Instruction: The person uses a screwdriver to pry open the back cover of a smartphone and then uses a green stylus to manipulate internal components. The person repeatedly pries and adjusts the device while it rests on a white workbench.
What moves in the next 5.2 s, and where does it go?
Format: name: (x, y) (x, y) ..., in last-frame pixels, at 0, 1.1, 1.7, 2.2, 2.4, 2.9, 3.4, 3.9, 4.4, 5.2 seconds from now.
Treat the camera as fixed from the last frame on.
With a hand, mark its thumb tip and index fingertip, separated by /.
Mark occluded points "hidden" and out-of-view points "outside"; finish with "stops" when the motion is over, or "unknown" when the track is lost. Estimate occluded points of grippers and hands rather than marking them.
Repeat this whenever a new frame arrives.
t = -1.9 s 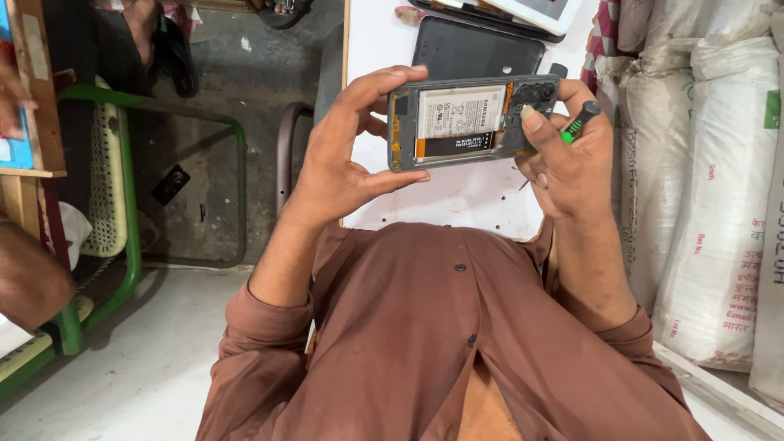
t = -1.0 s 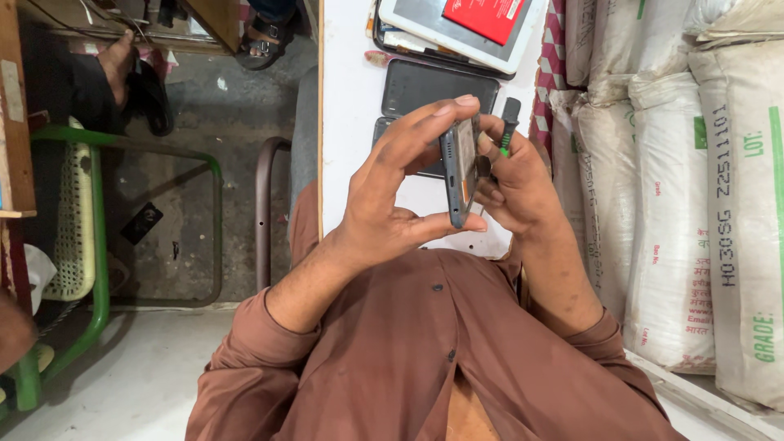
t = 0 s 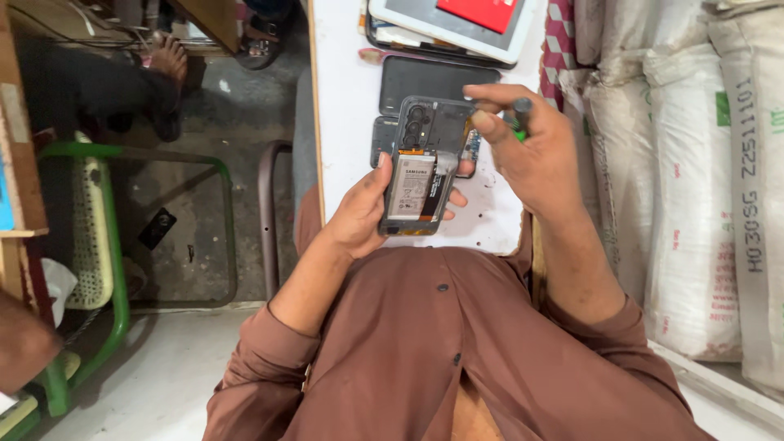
gray smartphone with exposed battery: (425, 165) (402, 120) (389, 110) (392, 113) (388, 110) (390, 125) (409, 135) (423, 145) (426, 151) (433, 154)
green and black screwdriver: (517, 124) (476, 210) (487, 206) (491, 209) (480, 220) (473, 238) (487, 211) (467, 220) (488, 219) (478, 235)
left hand: (381, 152)/(451, 150) (422, 155)/(377, 67) (403, 128)/(361, 62) (408, 129)/(362, 61) (424, 154)/(375, 66) (425, 176)/(400, 99) (445, 200)/(391, 86) (446, 195)/(402, 93) (460, 204)/(407, 99) (463, 206)/(413, 108)
right hand: (477, 118)/(477, 93) (446, 200)/(437, 155) (454, 193)/(439, 155) (457, 193)/(445, 159) (455, 190)/(446, 156) (450, 201)/(449, 174) (441, 195)/(447, 153) (439, 182)/(442, 149) (445, 193)/(449, 154) (457, 195)/(452, 154)

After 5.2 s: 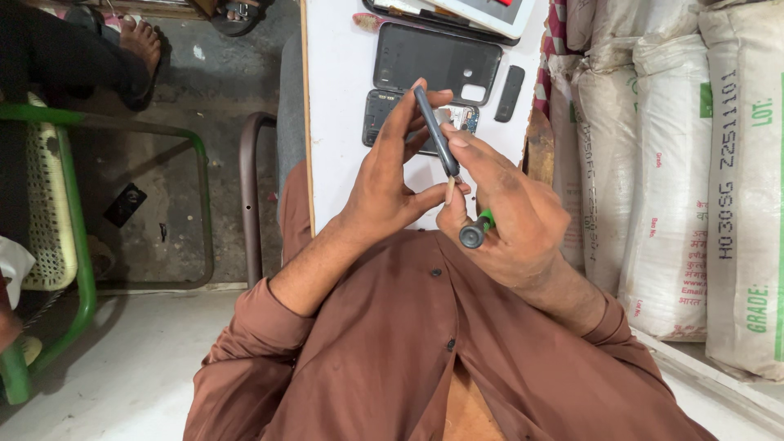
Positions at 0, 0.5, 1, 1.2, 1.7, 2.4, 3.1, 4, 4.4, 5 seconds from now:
gray smartphone with exposed battery: (437, 135) (435, 137) (433, 138) (424, 137) (381, 123) (390, 111) (393, 114) (388, 113) (387, 113) (395, 117)
green and black screwdriver: (484, 223) (475, 227) (470, 228) (478, 226) (515, 217) (491, 220) (490, 226) (484, 204) (480, 205) (474, 207)
left hand: (464, 192)/(419, 84) (461, 187)/(412, 86) (460, 187)/(410, 86) (457, 199)/(410, 85) (389, 173)/(387, 52) (420, 149)/(375, 57) (422, 154)/(386, 59) (388, 125)/(394, 66) (395, 130)/(387, 67) (394, 132)/(403, 72)
right hand: (462, 180)/(462, 135) (455, 179)/(461, 139) (446, 179)/(454, 139) (437, 197)/(453, 146) (454, 218)/(476, 166) (461, 186)/(457, 160) (459, 185)/(464, 160) (453, 166)/(459, 141) (458, 166)/(463, 137) (453, 175)/(465, 151)

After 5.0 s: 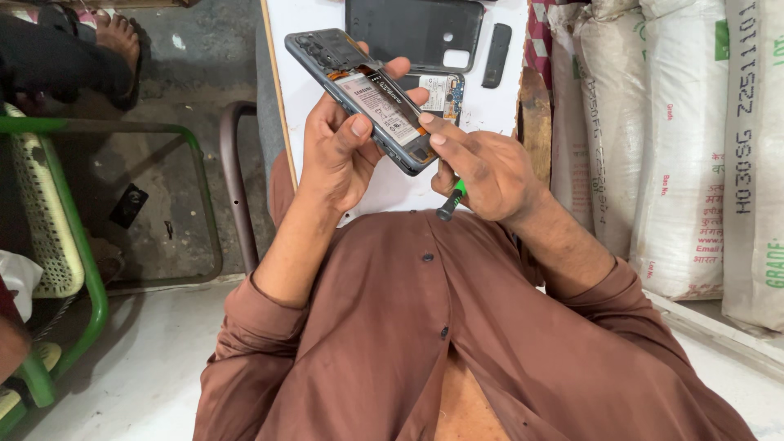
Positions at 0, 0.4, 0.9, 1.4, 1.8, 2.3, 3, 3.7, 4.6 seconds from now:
gray smartphone with exposed battery: (364, 100) (368, 97) (372, 97) (396, 104) (403, 117) (338, 33) hidden hidden hidden
green and black screwdriver: (458, 191) (484, 193) (477, 195) (483, 176) (478, 187) (521, 134) (559, 153) hidden hidden
left hand: (362, 118)/(371, 48) (376, 123)/(363, 43) (411, 148)/(344, 36) (443, 171)/(365, 57) (446, 169)/(358, 56) (378, 101)/outside outside outside outside
right hand: (435, 157)/(441, 132) (445, 175)/(455, 132) (456, 157)/(442, 128) (438, 156)/(432, 115) (429, 158)/(426, 113) (464, 93)/(475, 41) (594, 105)/(531, 102) (603, 78)/(566, 62) (477, 134)/(462, 123)

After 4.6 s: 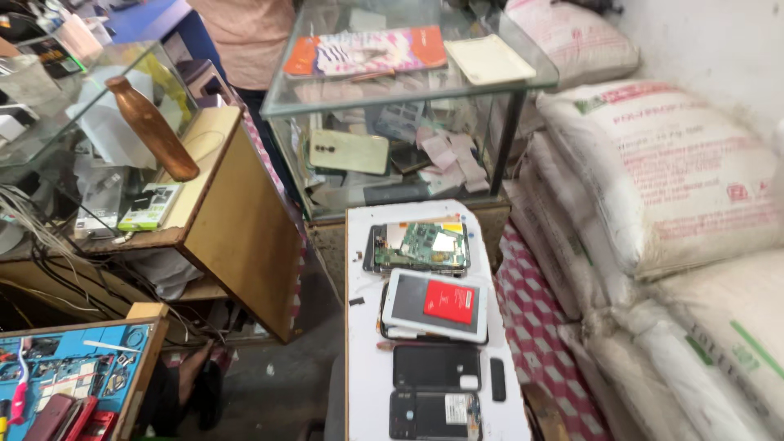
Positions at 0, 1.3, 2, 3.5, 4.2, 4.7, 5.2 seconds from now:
green and black screwdriver: hidden (515, 395) (505, 395) (496, 402) stops
left hand: (154, 353)/(152, 348) (340, 375)/(339, 368) (344, 380)/(340, 373) (356, 391)/(348, 381) stops
right hand: (481, 388)/(470, 381) (489, 385)/(499, 365) (479, 393)/(488, 372) (476, 399)/(478, 382) stops

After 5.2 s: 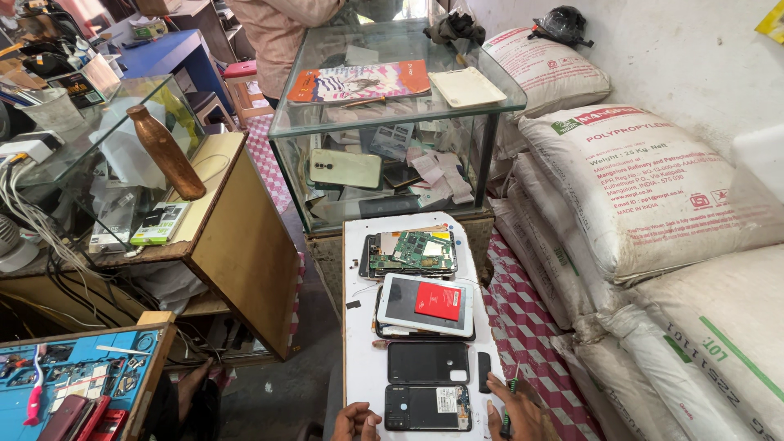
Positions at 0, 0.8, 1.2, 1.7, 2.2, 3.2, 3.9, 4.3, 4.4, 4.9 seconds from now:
green and black screwdriver: (508, 401) (509, 397) (514, 388) (524, 389) (529, 388) (523, 390) (546, 395) hidden hidden hidden
left hand: (372, 404)/(362, 396) (369, 409)/(361, 396) (371, 408)/(366, 396) (394, 423)/(379, 390) (395, 424)/(378, 391) (404, 411)/(406, 399) (384, 415)/(379, 412) (361, 404)/(358, 398) (369, 406)/(368, 400) (377, 407)/(370, 395)
right hand: (490, 406)/(490, 384) (490, 403)/(490, 380) (494, 395)/(495, 370) (504, 392)/(501, 366) (507, 391)/(504, 369) (504, 394)/(498, 379) (517, 411)/(516, 394) outside outside outside

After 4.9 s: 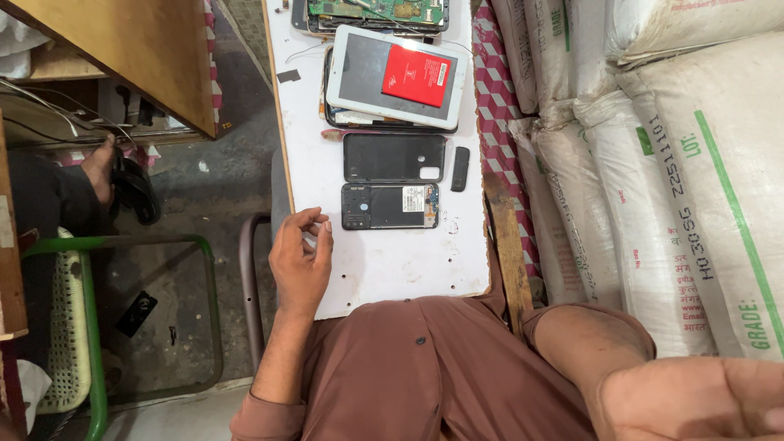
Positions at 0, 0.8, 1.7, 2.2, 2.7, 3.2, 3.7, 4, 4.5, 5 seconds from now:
green and black screwdriver: hidden hidden hidden (534, 220) (501, 195) (471, 184) (476, 209) (470, 236) (456, 237) (448, 249)
left hand: (326, 225)/(318, 212) (357, 240)/(333, 192) (353, 238)/(326, 180) (358, 245)/(332, 188) (355, 247)/(330, 193) (357, 247)/(335, 194) (361, 244)/(341, 195) (362, 244)/(361, 231) (376, 247)/(375, 240) (380, 247)/(375, 241)
right hand: (777, 399)/(753, 407) outside (717, 363)/(758, 381) (506, 224)/(503, 219) (462, 205)/(471, 183) (441, 195)/(443, 178) (443, 218)/(445, 211) (441, 241)/(438, 233) (435, 248)/(425, 241) (434, 265)/(427, 232)

